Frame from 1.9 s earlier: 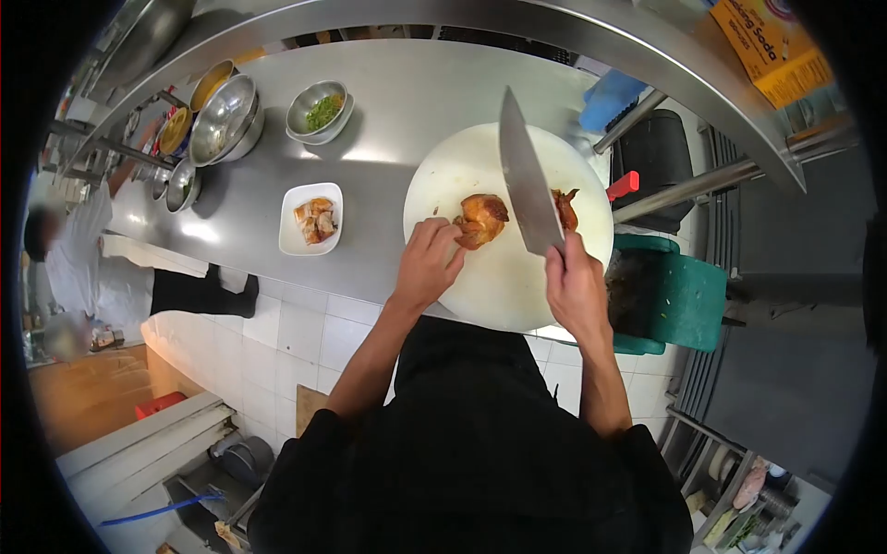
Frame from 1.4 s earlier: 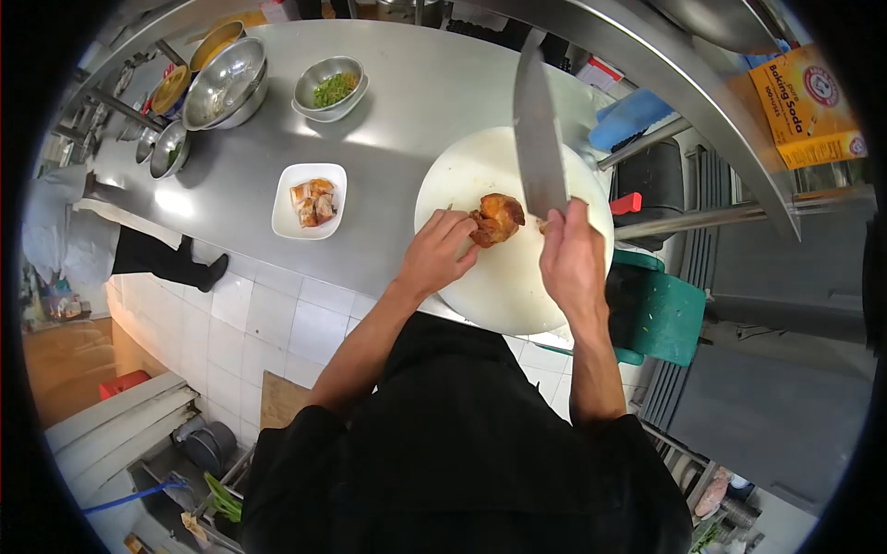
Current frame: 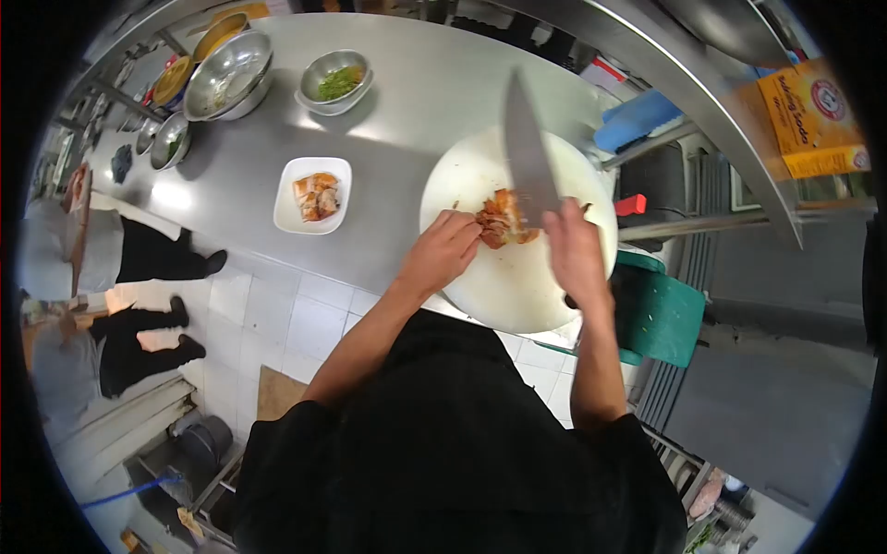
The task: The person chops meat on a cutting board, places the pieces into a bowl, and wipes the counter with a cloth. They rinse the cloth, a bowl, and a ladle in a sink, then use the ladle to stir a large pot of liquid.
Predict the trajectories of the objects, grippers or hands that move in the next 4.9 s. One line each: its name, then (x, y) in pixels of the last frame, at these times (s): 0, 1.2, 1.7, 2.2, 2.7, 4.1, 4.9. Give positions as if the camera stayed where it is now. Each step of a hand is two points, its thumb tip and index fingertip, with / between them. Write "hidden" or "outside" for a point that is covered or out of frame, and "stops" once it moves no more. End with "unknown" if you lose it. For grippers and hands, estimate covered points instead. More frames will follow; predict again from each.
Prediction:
cleaver with dark handle: (531, 159) (567, 332) (566, 334) (539, 287) (474, 254) (517, 295) (584, 278)
golden roasted meat piece: (504, 219) (520, 224) (521, 221) (520, 215) (439, 203) hidden (323, 192)
left hand: (475, 241)/(479, 229) (527, 252)/(542, 212) (538, 227)/(544, 201) (547, 233)/(543, 206) (456, 201)/(449, 185) (393, 156)/(387, 126) (588, 238)/(589, 229)
right hand: (549, 216)/(555, 209) (596, 344)/(598, 358) (598, 347)/(598, 360) (567, 300)/(570, 316) (504, 243)/(513, 258) (551, 333)/(554, 324) (613, 280)/(614, 292)

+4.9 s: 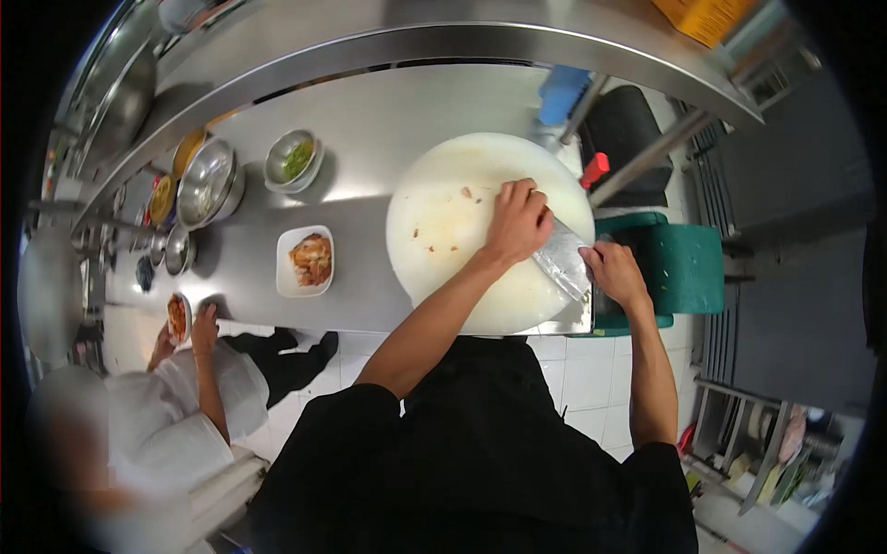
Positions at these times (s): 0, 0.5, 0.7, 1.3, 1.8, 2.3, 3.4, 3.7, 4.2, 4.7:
cleaver with dark handle: (561, 258) (380, 262) (308, 271) (299, 266) (427, 277) (516, 272) (496, 286) (536, 281) (522, 294) (501, 241)
dark roasted meat piece: (527, 215) (347, 243) (292, 262) (283, 272) (294, 274) (280, 272) (280, 272) (280, 272) hidden hidden
left hand: (548, 217)/(545, 207) (339, 245)/(328, 230) (287, 266)/(280, 251) (288, 272)/(280, 255) (289, 290)/(278, 270) (280, 282)/(268, 262) (493, 161)/(506, 151) (499, 174)/(525, 164) (397, 239)/(396, 219) (289, 336)/(286, 345)
right hand: (589, 249)/(600, 260) (396, 244)/(414, 244) (325, 251)/(333, 250) (317, 248)/(325, 245) (463, 296)/(467, 304) (537, 346)/(536, 304) (508, 329)/(499, 309) (552, 323)/(543, 306) (559, 353)/(547, 320) (534, 297)/(533, 261)

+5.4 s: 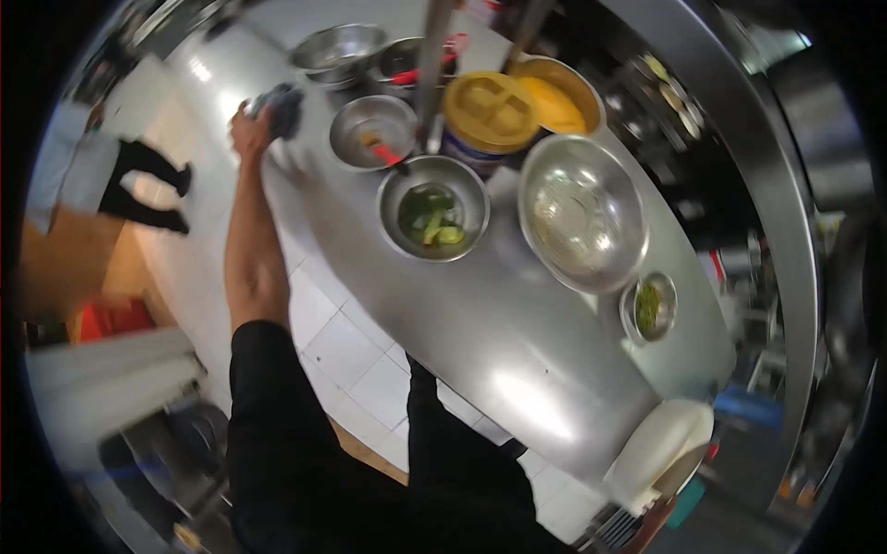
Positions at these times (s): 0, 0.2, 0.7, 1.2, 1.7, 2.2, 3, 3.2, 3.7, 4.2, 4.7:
cleaver with dark handle: (679, 474) (677, 473) (678, 473) (678, 480) (652, 531) (663, 534) (701, 526) (702, 527) (709, 518) (695, 533) (706, 527)
blue-grey cloth: (279, 111) (283, 111) (329, 218) (602, 446) (627, 368) (704, 411) (666, 536) (694, 490) (668, 534) (709, 412) (694, 489)
left hand: (268, 103)/(243, 99) (296, 93)/(296, 90) (319, 218)/(312, 202) (603, 452)/(618, 438) (627, 389)/(629, 366) (708, 422)/(713, 410) (663, 537)/(671, 529) (700, 495)/(705, 487) (667, 531)/(674, 529) (705, 429)/(712, 414) (695, 497)/(703, 490)
right hand: (666, 494)/(673, 488) (663, 494)/(670, 489) (662, 497)/(673, 493) (664, 503)/(673, 495) (625, 551)/(630, 546) outside/(643, 551) (683, 547)/(689, 540) (685, 548)/(691, 541) (694, 536)/(700, 531) (679, 553)/(684, 549) (692, 546)/(698, 542)

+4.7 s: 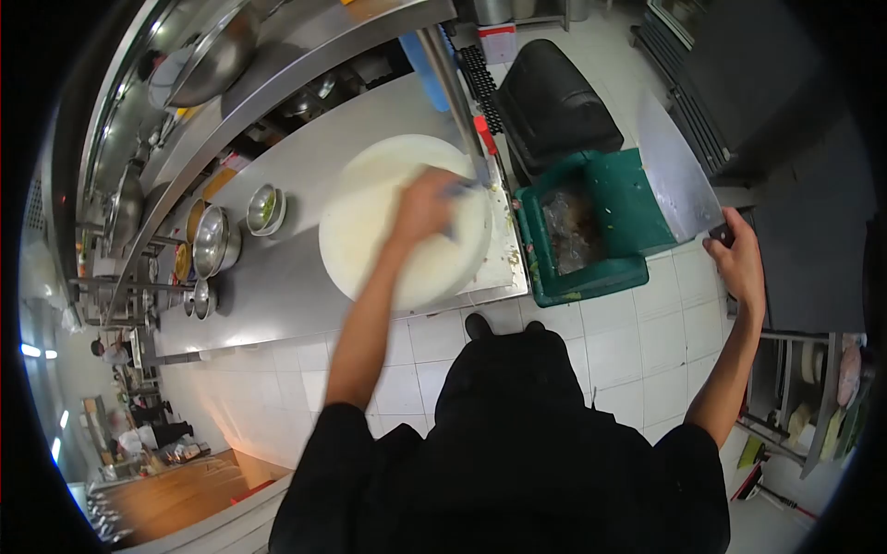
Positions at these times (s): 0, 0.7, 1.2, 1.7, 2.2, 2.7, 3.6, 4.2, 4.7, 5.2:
cleaver with dark handle: (678, 180) (667, 176) (654, 210) (649, 231) (663, 264) (671, 256) (691, 182) (694, 209) (713, 212) (713, 210)
blue-grey cloth: (457, 197) (549, 270) (555, 265) (652, 239) (636, 206) (674, 250) (651, 265) (688, 183) (708, 188) (473, 331)
left hand: (456, 202)/(461, 180) (536, 279)/(539, 258) (537, 270)/(535, 256) (645, 251)/(650, 231) (625, 212)/(648, 207) (665, 239)/(685, 230) (631, 266)/(660, 256) (680, 204)/(686, 185) (693, 208)/(707, 192) (469, 326)/(483, 313)
right hand: (712, 241)/(716, 218) (702, 229)/(706, 205) (686, 261)/(689, 237) (683, 279)/(681, 257) (704, 310)/(700, 289) (705, 299)/(705, 281) (723, 246)/(726, 246) (726, 250)/(730, 256) (752, 267)/(751, 272) (757, 259)/(759, 255)

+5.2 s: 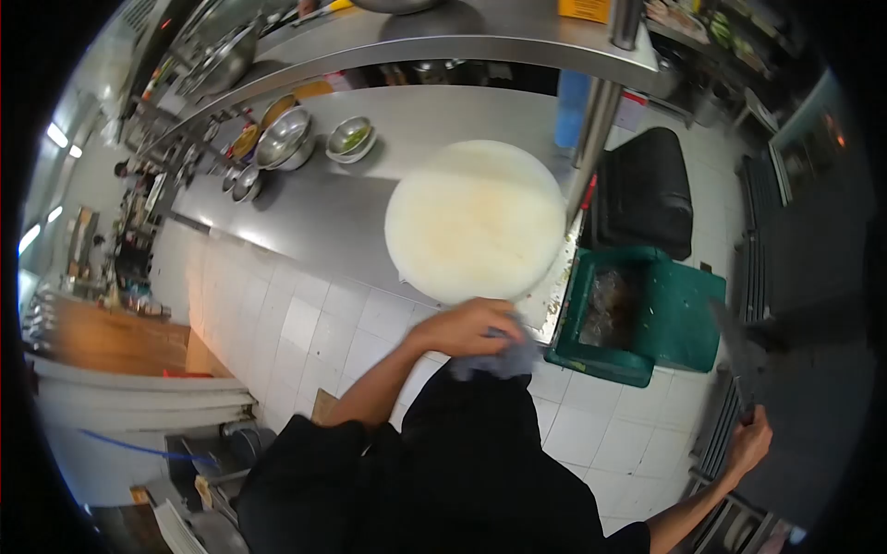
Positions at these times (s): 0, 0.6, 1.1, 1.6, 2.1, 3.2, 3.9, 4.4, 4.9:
cleaver with dark handle: (736, 357) (488, 199) (477, 200) stops
blue-grey cloth: (499, 355) (336, 272) (311, 281) (397, 152) (439, 126) (348, 123) (326, 165) (293, 197) (279, 236)
steel bowl of chopped greens on white dish: (351, 138) (351, 138) (351, 138) (351, 138) (351, 138) (315, 189) (289, 200) (261, 229) (234, 264)
left hand: (498, 348)/(516, 343) (317, 268)/(321, 256) (312, 292)/(292, 259) (253, 302)/(255, 294) (317, 166)/(318, 164) (299, 209)/(308, 210) (275, 220)/(284, 218) (250, 247)/(260, 247) (226, 286)/(234, 287)
right hand: (749, 415)/(752, 413) (515, 238)/(520, 217) (311, 272)/(317, 260) (380, 158)/(392, 147) (437, 118)/(435, 115) (347, 110)/(342, 118) (335, 152)/(330, 155) (293, 196)/(294, 194) (285, 232)/(286, 228)

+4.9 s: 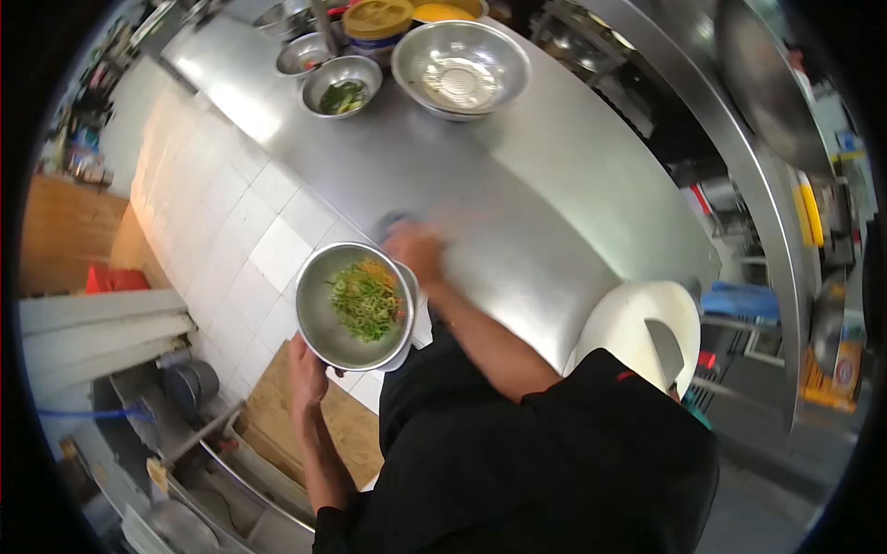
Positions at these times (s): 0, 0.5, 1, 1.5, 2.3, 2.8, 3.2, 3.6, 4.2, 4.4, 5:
blue-grey cloth: (398, 229) (490, 245) (602, 233) (510, 274) (624, 256) (311, 165) (557, 204) (294, 157) (534, 455) (539, 385) (489, 392)
steel bowl of chopped greens on white dish: (356, 306) (302, 341) (392, 278) (591, 144) (585, 135) stops
left hand: (316, 331)/(332, 333) (271, 347)/(283, 345) (348, 272)/(361, 277) (555, 136)/(561, 142) (478, 200)/(485, 197) (294, 281)/(304, 268) (249, 408)/(250, 401) (278, 396)/(279, 387) (298, 383)/(305, 385) (301, 334)/(306, 338) (314, 420)/(317, 417)
right hand: (412, 228)/(415, 221) (496, 258)/(484, 248) (571, 245)/(585, 233) (525, 283)/(514, 269) (598, 259)/(613, 251) (315, 177)/(310, 166) (555, 199)/(565, 177) (299, 169)/(293, 154) (539, 428)/(534, 426) (562, 382)/(558, 369) (500, 385)/(491, 378)

